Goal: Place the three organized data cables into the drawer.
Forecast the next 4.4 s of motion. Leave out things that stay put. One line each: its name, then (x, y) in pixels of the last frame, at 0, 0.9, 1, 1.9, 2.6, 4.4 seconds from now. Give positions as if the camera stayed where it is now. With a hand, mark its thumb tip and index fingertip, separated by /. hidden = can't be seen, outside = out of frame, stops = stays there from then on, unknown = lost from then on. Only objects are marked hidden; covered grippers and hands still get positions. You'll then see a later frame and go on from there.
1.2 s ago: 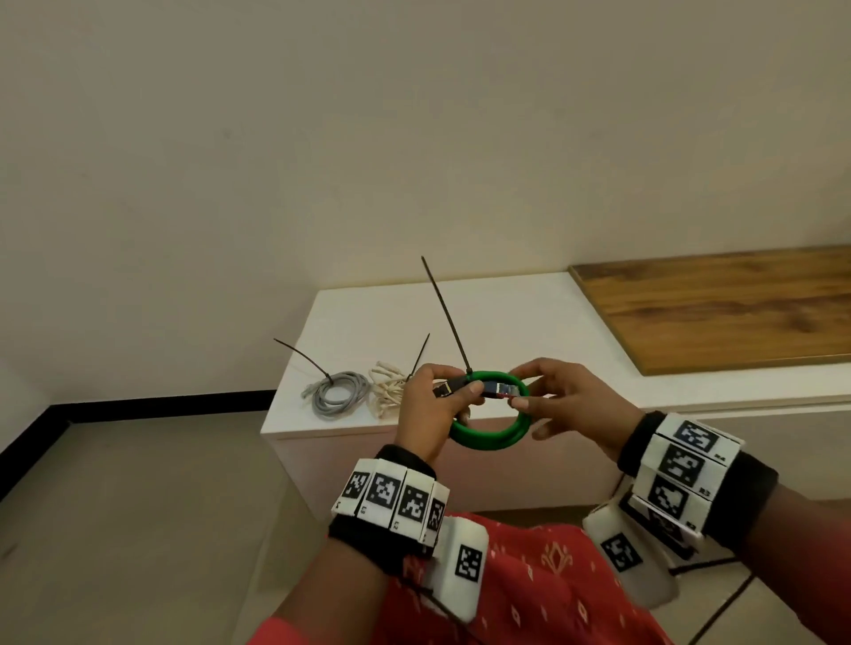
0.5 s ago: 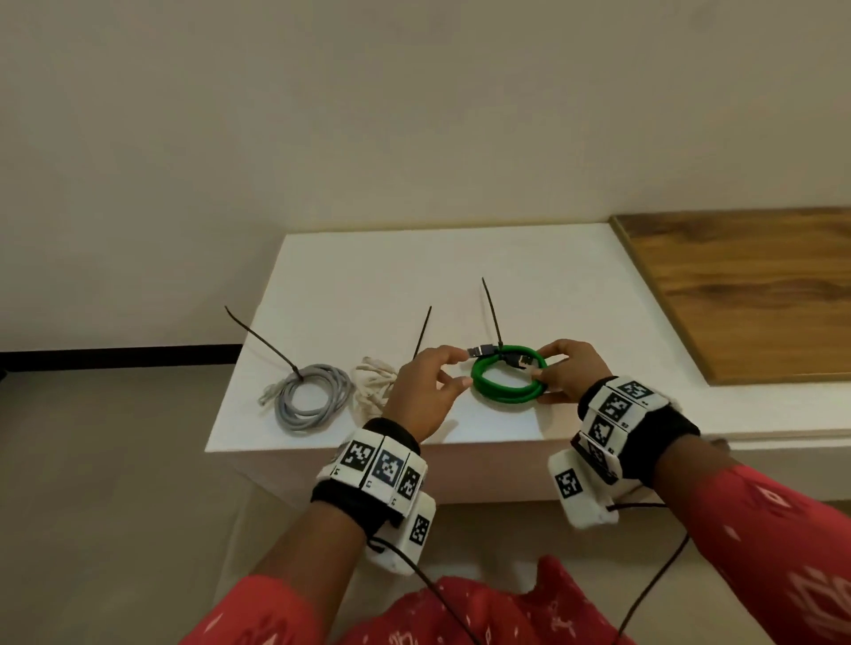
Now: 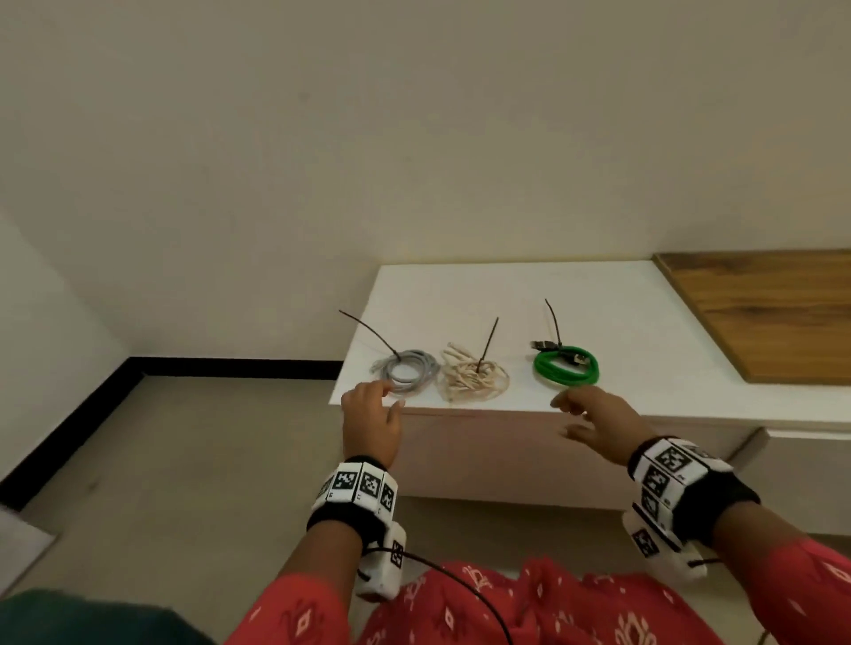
green coiled cable: (566, 364) (566, 364) (566, 364) (566, 364) (566, 364) (505, 514)
cream bundled cable: (472, 376) (472, 376) (472, 376) (472, 376) (472, 376) (448, 500)
white drawer: (532, 459) (539, 462) (539, 467) (543, 500) (550, 529) (550, 529)
left hand: (399, 405)/(394, 392) (347, 402)/(337, 415) (342, 404)/(336, 417) (408, 547)/(396, 542) (449, 359)/(433, 366) (432, 485)/(430, 473)
right hand: (559, 430)/(552, 405) (548, 444)/(552, 428) (574, 444)/(571, 425) (667, 562)/(659, 564) (612, 382)/(611, 383) (511, 500)/(509, 486)

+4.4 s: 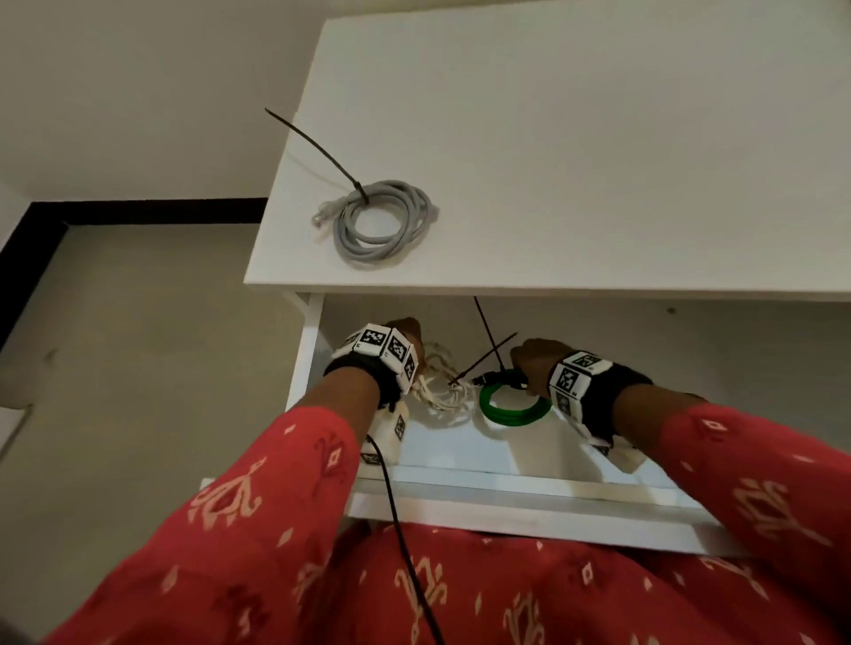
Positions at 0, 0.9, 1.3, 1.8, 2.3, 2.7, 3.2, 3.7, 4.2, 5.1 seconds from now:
cream bundled cable: (440, 386) (444, 406) (444, 406) (444, 406) (444, 406) (444, 406) (444, 406) (444, 406) (444, 406) hidden
gray coiled cable: (382, 221) (382, 221) (382, 221) (382, 230) (552, 379) (649, 413) (611, 402) (660, 464) stops
white drawer: (558, 468) (558, 468) (558, 468) (558, 468) (558, 468) (558, 468) (558, 468) (558, 468) (558, 468) (577, 425)
left hand: (418, 372)/(415, 357) (413, 356)/(409, 322) (365, 267)/(343, 225) (384, 279)/(344, 211) (483, 349)/(454, 263) (532, 349)/(523, 271) (549, 345)/(532, 315) (567, 310)/(549, 278) (451, 435)/(435, 411) (424, 450)/(410, 334)
right hand: (523, 386)/(521, 365) (497, 369)/(492, 341) (438, 257)/(448, 254) (416, 206)/(419, 191) (558, 325)/(541, 294) (635, 375)/(624, 353) (619, 406)/(620, 387) (619, 355)/(650, 361) (678, 458)/(670, 424) (675, 427)/(701, 312)

